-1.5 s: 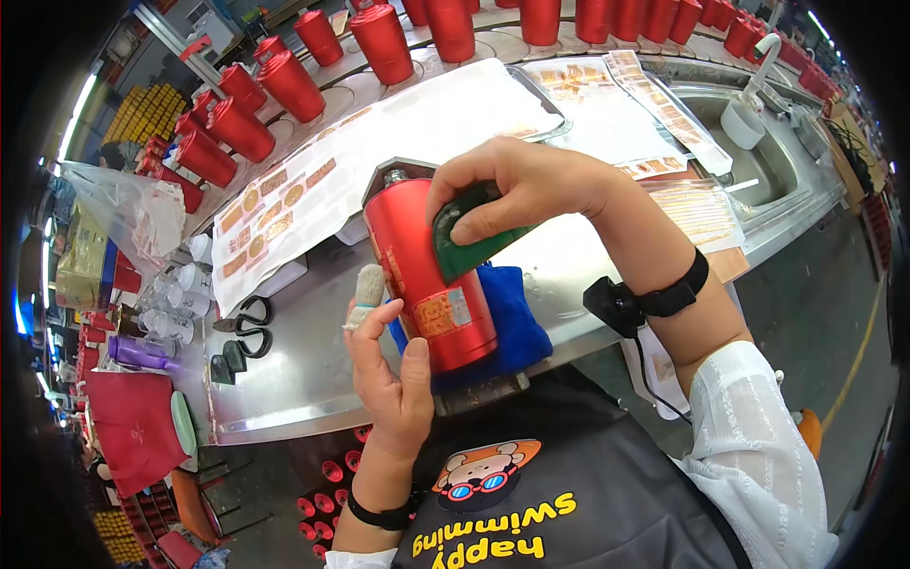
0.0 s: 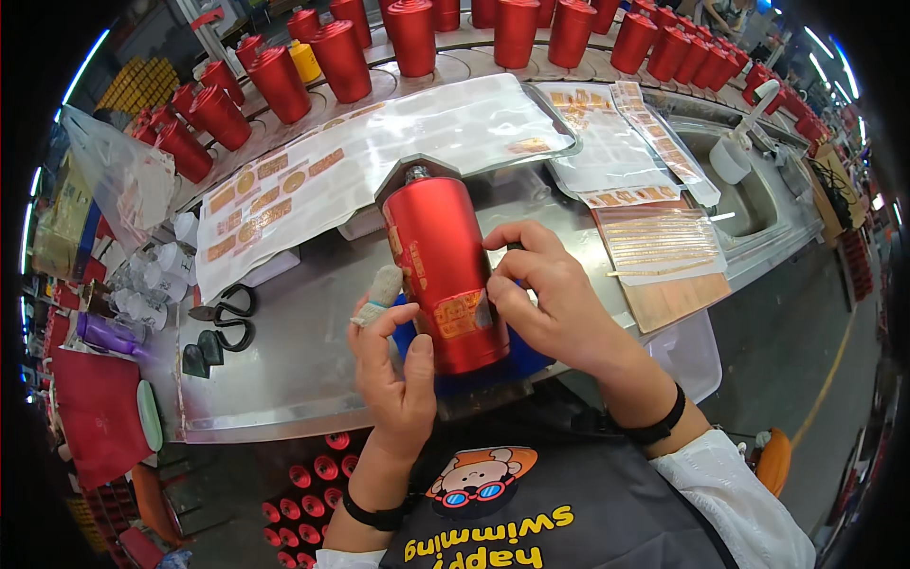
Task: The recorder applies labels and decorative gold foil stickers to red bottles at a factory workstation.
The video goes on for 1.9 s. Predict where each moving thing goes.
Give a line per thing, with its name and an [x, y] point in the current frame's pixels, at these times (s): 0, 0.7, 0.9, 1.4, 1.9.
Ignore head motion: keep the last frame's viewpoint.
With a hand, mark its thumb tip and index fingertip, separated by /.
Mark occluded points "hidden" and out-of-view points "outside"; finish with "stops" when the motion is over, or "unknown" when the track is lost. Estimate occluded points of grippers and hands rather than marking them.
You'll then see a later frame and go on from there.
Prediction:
gold foil sticker: [462, 313] [482, 308] [490, 310] [465, 314] [473, 310]
left hand: [420, 340]/[410, 308] [462, 303]/[462, 280] [472, 298]/[475, 289] [424, 305]/[404, 264] [446, 300]/[400, 251]
right hand: [491, 299]/[506, 298] [510, 295]/[513, 292] [512, 294]/[515, 290] [498, 308]/[510, 304] [500, 299]/[514, 296]

